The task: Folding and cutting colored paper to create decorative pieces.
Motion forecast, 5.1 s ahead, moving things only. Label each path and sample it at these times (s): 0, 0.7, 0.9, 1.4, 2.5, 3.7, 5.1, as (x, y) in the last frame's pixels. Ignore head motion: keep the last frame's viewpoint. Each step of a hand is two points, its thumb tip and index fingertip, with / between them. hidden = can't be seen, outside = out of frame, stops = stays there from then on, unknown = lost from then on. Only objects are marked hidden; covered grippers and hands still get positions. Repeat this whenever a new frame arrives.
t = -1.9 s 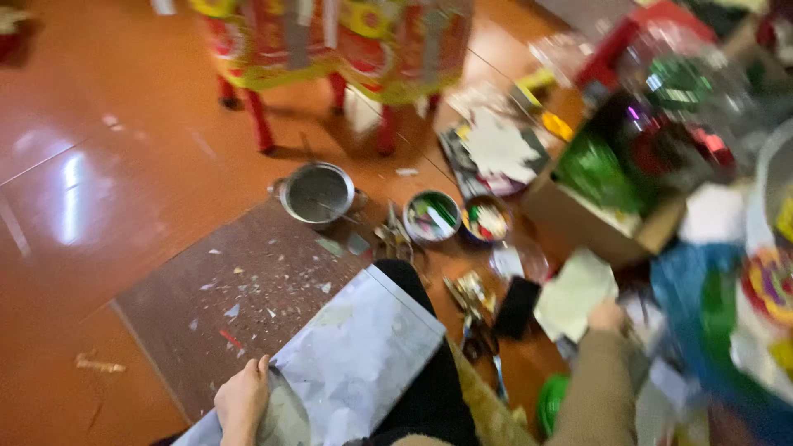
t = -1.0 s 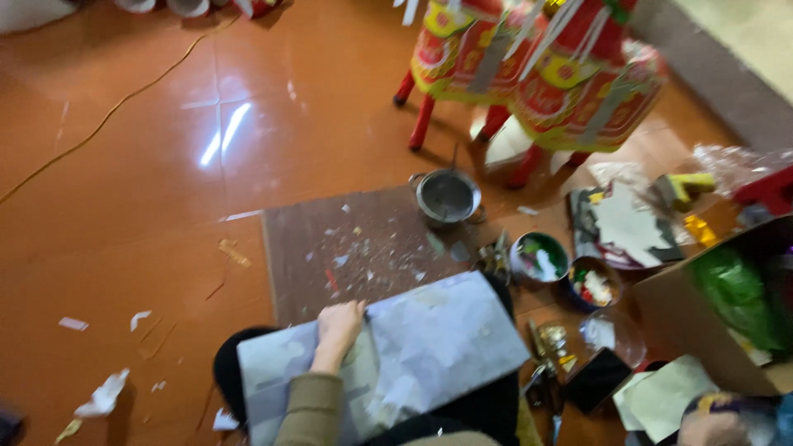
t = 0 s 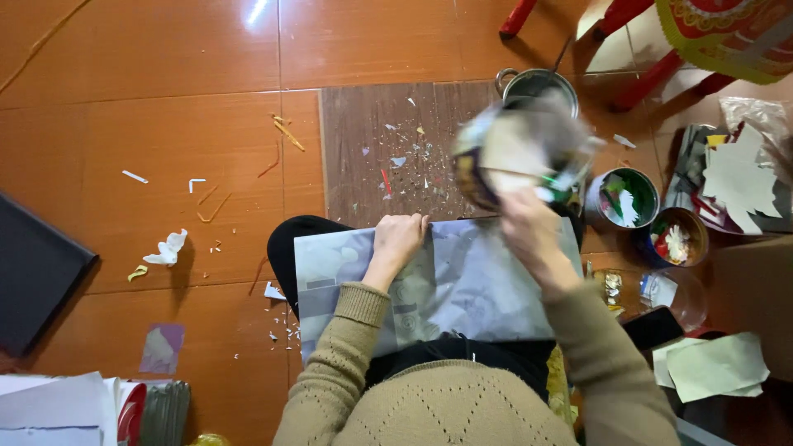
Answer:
round tin of paper scraps: (520, 154) (433, 172) stops
yellow folded paper piece: hidden hidden hidden (417, 181) (410, 182) (419, 218) (407, 167)
yellow folded paper piece: hidden hidden hidden (417, 181) (412, 182) (422, 218) (409, 167)
left hand: (426, 219)/(414, 229) (419, 213)/(411, 226) (421, 206)/(410, 215) (390, 159)/(388, 152) (410, 174)/(410, 171) (426, 198)/(428, 169) (414, 167)/(409, 166)
right hand: (503, 210)/(501, 200) (431, 197)/(428, 197) (438, 194)/(439, 187) (438, 176)/(433, 176) (408, 180)/(415, 162) (426, 186)/(424, 176) (439, 164)/(440, 164)

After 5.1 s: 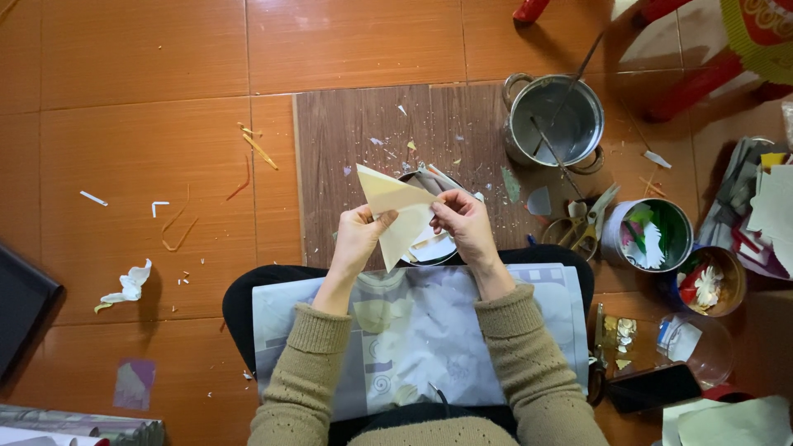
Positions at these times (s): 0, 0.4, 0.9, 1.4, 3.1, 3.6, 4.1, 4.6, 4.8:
yellow folded paper piece: (393, 211) (392, 210) (390, 213) (404, 245) (391, 252) (414, 228) (431, 213) (414, 209) (417, 221)
yellow folded paper piece: (395, 211) (394, 210) (392, 213) (404, 245) (391, 252) (414, 228) (431, 213) (414, 209) (417, 221)
left hand: (399, 214)/(394, 211) (401, 215)/(395, 212) (398, 216)/(392, 212) (384, 238)/(398, 231) (389, 225)/(392, 219) (396, 216)/(400, 211) (391, 221)/(397, 215) (393, 238)/(408, 214) (394, 247)/(411, 234)
right hand: (433, 204)/(435, 201) (434, 204)/(435, 202) (434, 207)/(435, 204) (444, 219)/(441, 218) (415, 209)/(409, 209) unknown

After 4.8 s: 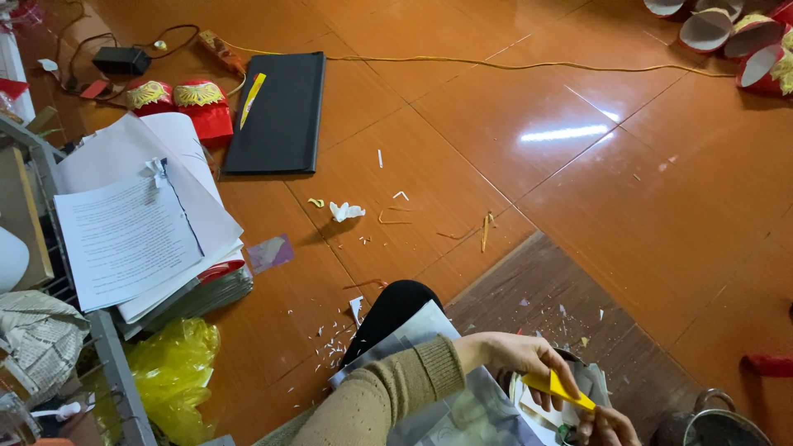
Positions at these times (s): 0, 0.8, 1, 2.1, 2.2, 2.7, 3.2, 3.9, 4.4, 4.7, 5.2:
yellow folded paper piece: (558, 389) (548, 399) (555, 393) (564, 375) (568, 375) (546, 371) (565, 382) (566, 340) (564, 338) (558, 338) (567, 333)
yellow folded paper piece: (558, 389) (548, 399) (555, 392) (576, 376) (580, 376) (557, 372) (576, 382) (574, 340) (573, 338) (573, 341) (581, 340)
left hand: (548, 386)/(573, 394) (559, 410)/(552, 415) (560, 398)/(552, 405) (573, 376)/(561, 392) (575, 377)/(562, 392) (560, 367)/(567, 366) (549, 375)/(551, 371) (554, 340)/(556, 339) (560, 340)/(558, 333) (552, 334)/(555, 336) (563, 347)/(552, 343)
right hand: (608, 420)/(599, 409) (599, 394)/(579, 402) (585, 396)/(577, 382) (589, 365)/(590, 370) (593, 368)/(594, 371) (568, 359)/(569, 367) (601, 370)/(601, 378) (560, 364)/(564, 359) (565, 365)/(565, 362) (562, 364)/(562, 365) (568, 359)/(564, 362)

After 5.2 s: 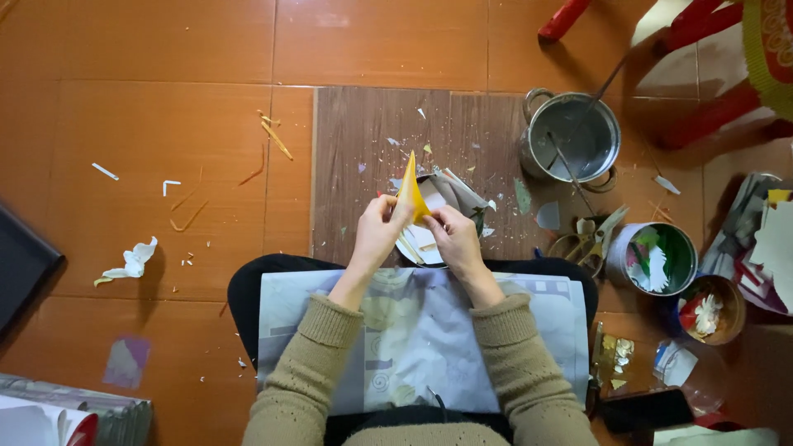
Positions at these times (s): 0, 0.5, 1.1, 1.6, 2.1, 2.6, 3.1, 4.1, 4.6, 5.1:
yellow folded paper piece: (408, 195) (346, 184) (331, 199) stops
yellow folded paper piece: (416, 196) (382, 190) (361, 206) stops
yellow folded paper piece: hidden hidden hidden hidden (416, 225) (416, 236) (424, 225) (455, 207) (423, 226) (414, 230)
left hand: (413, 209)/(406, 212) (369, 202)/(352, 198) (402, 221)/(401, 209) (408, 214)/(407, 205) (406, 212)/(406, 207) (408, 210)/(407, 209) (406, 215)/(405, 211) (408, 213)/(393, 189) (415, 216)/(412, 213) (420, 218)/(417, 217)
right hand: (423, 217)/(422, 223) (404, 210)/(403, 202) (426, 228)/(433, 227) (405, 233)/(413, 224) (405, 228)/(408, 214) (412, 221)/(411, 215) (428, 213)/(427, 200) (462, 195)/(476, 177) (428, 213)/(431, 206) (425, 213)/(425, 208)

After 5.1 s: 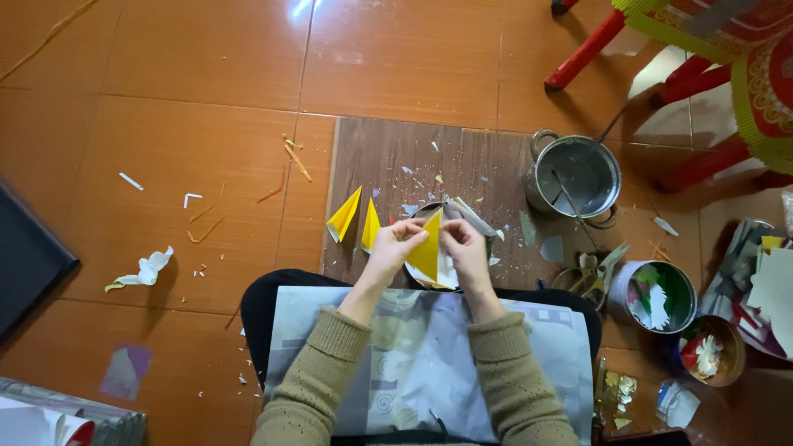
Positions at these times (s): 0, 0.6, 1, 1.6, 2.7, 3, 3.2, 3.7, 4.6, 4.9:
yellow folded paper piece: (426, 248) (423, 256) (423, 255) (421, 256) (436, 248) (434, 262) (431, 268) (428, 256) (437, 241) (438, 238)
left hand: (433, 236)/(429, 235) (427, 242)/(428, 227) (428, 243)/(430, 227) (426, 243)/(431, 229) (423, 257)/(435, 249) (434, 248)/(444, 240) (439, 255)/(442, 268) (432, 252)/(435, 261) (435, 244)/(438, 264) (433, 243)/(438, 264)
right hand: (437, 232)/(438, 228) (437, 227)/(437, 231) (440, 226)/(439, 231) (434, 229)/(438, 231) (462, 235)/(458, 232) (458, 239)/(454, 240) (451, 243)/(446, 246) (453, 237)/(441, 217) (444, 225)/(442, 228) (447, 223)/(443, 224)

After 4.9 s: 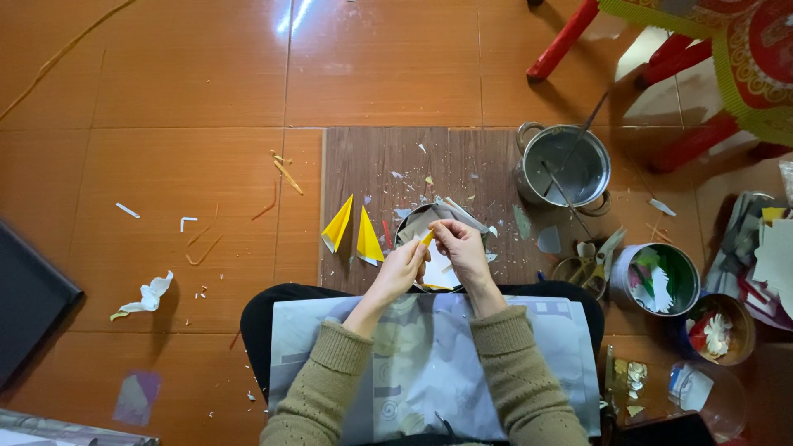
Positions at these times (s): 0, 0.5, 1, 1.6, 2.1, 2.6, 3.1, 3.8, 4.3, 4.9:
yellow folded paper piece: (425, 240) (422, 240) (417, 264) (432, 246) (374, 210) (379, 204) stops
yellow folded paper piece: hidden hidden hidden hidden hidden (410, 240) (419, 232) (408, 223) (413, 245) (425, 240)
left hand: (422, 245)/(428, 265) (418, 245)/(426, 263) (421, 253)/(421, 252) (419, 260)/(420, 257) (374, 233)/(374, 232) (405, 245)/(404, 235) (412, 233)/(418, 251) (409, 235)/(405, 228) (396, 234)/(396, 231) (399, 228)/(414, 226)
right hand: (434, 224)/(431, 226) (449, 213)/(442, 211) (422, 236)/(425, 241) (452, 216)/(454, 222) (414, 276)/(433, 264) (416, 251)/(422, 250) (431, 230)/(439, 234) (429, 230)/(440, 211) (439, 235)/(442, 230) (453, 234)/(457, 227)

